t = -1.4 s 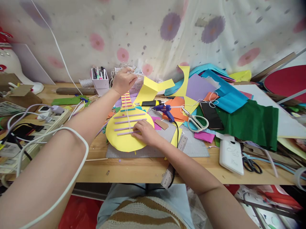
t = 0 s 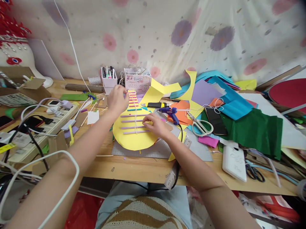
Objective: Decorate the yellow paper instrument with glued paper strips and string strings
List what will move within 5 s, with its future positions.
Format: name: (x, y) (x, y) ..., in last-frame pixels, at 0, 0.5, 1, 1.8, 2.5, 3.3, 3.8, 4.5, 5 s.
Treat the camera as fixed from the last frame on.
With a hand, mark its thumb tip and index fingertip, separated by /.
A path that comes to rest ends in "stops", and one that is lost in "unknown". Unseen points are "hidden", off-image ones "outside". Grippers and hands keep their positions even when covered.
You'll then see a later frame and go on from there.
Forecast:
yellow paper lute: (135, 124) (135, 123) (135, 123) (134, 124) (135, 124) (135, 123) (136, 123) (136, 124) (142, 126)
white string: (135, 109) (135, 111) (135, 111) (132, 111) (129, 110) (130, 116) (131, 117) (133, 118) (133, 118)
purple paper strip: (137, 132) (136, 129) (135, 131) (131, 132) (131, 132) (134, 135) (136, 133) (135, 133) (171, 143)
left hand: (130, 96)/(128, 94) (137, 131)/(132, 121) (125, 127)/(127, 121) (125, 127)/(117, 112) (126, 132)/(122, 113) (125, 124)/(126, 126) (126, 118)/(128, 120) (122, 126)/(120, 122) (128, 122)/(126, 118)
right hand: (144, 123)/(142, 124) (139, 130)/(137, 129) (139, 131)/(137, 130) (130, 121)/(135, 123) (128, 118)/(130, 120) (142, 132)/(141, 133) (143, 133)/(142, 134) (141, 132)/(141, 132) (157, 117)/(157, 112)

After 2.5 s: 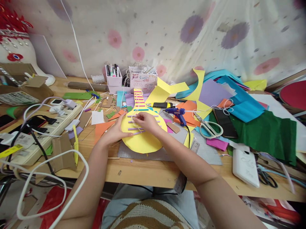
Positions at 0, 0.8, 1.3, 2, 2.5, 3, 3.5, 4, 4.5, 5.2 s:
yellow paper lute: (142, 125) (142, 124) (143, 124) (144, 125) (149, 127) (160, 133) stops
white string: (138, 111) (139, 117) (140, 119) (145, 121) (145, 121) (155, 134) (164, 141) (147, 129) (153, 133) (164, 140)
purple paper strip: (137, 134) (143, 137) (145, 136) (144, 136) (184, 147) stops
left hand: (133, 133)/(128, 113) (132, 125)/(133, 127) (133, 119)/(134, 121) (129, 127)/(127, 123) (135, 123)/(133, 119) (150, 139)/(148, 135) (163, 140)/(159, 139) (136, 112)/(132, 113) unknown
right hand: (135, 119)/(136, 121) (149, 134)/(148, 135) (150, 135)/(150, 136) (149, 134)/(149, 134) (166, 118)/(165, 113) (166, 116)/(163, 117) (167, 129)/(163, 124) (167, 129)/(160, 126) (167, 128)/(160, 125) (176, 133)/(170, 128)

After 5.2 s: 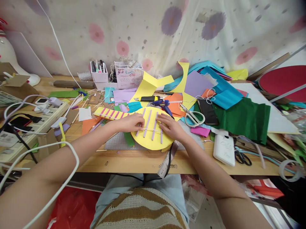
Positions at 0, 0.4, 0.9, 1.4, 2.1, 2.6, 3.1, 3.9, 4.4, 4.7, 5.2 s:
white string: (142, 128) (143, 127) (140, 125) (130, 123) (126, 122) (125, 122) (124, 123) (124, 123) (124, 122) (125, 119) (126, 118)
purple paper strip: (162, 132) (161, 132) (161, 132) (160, 132) (159, 133) (159, 133) (158, 134) (154, 129) (158, 131) (159, 129) (161, 128)
left hand: (144, 129)/(142, 129) (141, 129)/(141, 125) (139, 124)/(135, 125) (116, 116)/(113, 117) unknown
right hand: (159, 124)/(155, 119) (159, 124)/(154, 119) (159, 125)/(154, 119) (159, 126)/(152, 123) (158, 126)/(152, 123) (158, 126)/(152, 123) (157, 126)/(152, 124) (156, 127)/(152, 124) (158, 131)/(152, 124) (160, 130)/(153, 119) (162, 130)/(154, 118)

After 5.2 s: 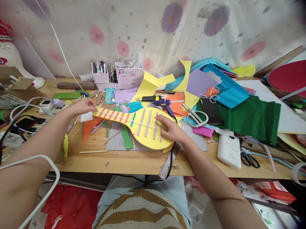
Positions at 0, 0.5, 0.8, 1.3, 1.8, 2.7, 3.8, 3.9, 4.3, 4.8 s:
left hand: (102, 110)/(95, 108) (151, 123)/(153, 122) (159, 131)/(159, 131) (159, 133)/(158, 132) (160, 136)/(160, 136) (158, 134)/(159, 135) (158, 134)/(158, 135) (157, 134)/(157, 135) (155, 128)/(156, 127) (157, 131)/(157, 130)

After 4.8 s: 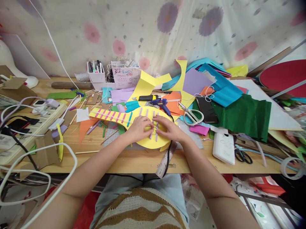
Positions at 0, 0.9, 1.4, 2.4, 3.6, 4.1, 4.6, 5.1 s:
white string: (124, 120) (134, 121) (129, 121) (123, 121) stops
left hand: (154, 130)/(153, 129) (134, 120)/(132, 122) (130, 118)/(125, 119) (93, 111)/(89, 112) (93, 113)/(87, 113) (93, 114)/(87, 115) (93, 113)/(87, 114) (94, 112)/(87, 114)
right hand: (156, 131)/(151, 120) (157, 131)/(153, 130) (158, 131)/(154, 129) (158, 132)/(155, 129) (158, 132)/(155, 130) (158, 132)/(155, 130) (158, 132)/(158, 130) (158, 132)/(161, 132)

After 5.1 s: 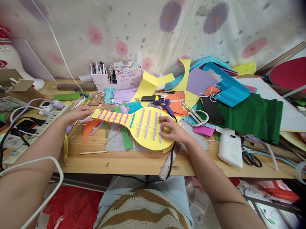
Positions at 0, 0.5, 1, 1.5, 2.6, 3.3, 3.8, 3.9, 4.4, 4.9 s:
white string: (125, 123) (127, 123) (127, 123) (128, 122) (128, 121) (130, 123) (153, 113) (151, 110) (140, 116) (143, 116)
purple paper strip: (161, 130) (160, 129) (160, 128) (156, 124) (157, 118) (156, 118) (157, 120) (157, 121) (153, 105) (148, 108)
left hand: (97, 113)/(91, 115) (93, 104)/(90, 99) (162, 139)/(160, 126) (154, 132)/(156, 124) (155, 127)/(153, 126) (153, 127)/(153, 127) (150, 127)/(151, 128) (150, 127)/(150, 127) (141, 119)/(138, 119) (144, 115)/(140, 116)
right hand: (161, 133)/(164, 133) (161, 133)/(163, 132) (161, 133)/(165, 133) (156, 128)/(156, 128) (159, 115)/(161, 117) (162, 107)/(164, 110) (156, 96)/(161, 99) (151, 95)/(158, 95) (152, 111)/(145, 99) (144, 117)/(144, 119)

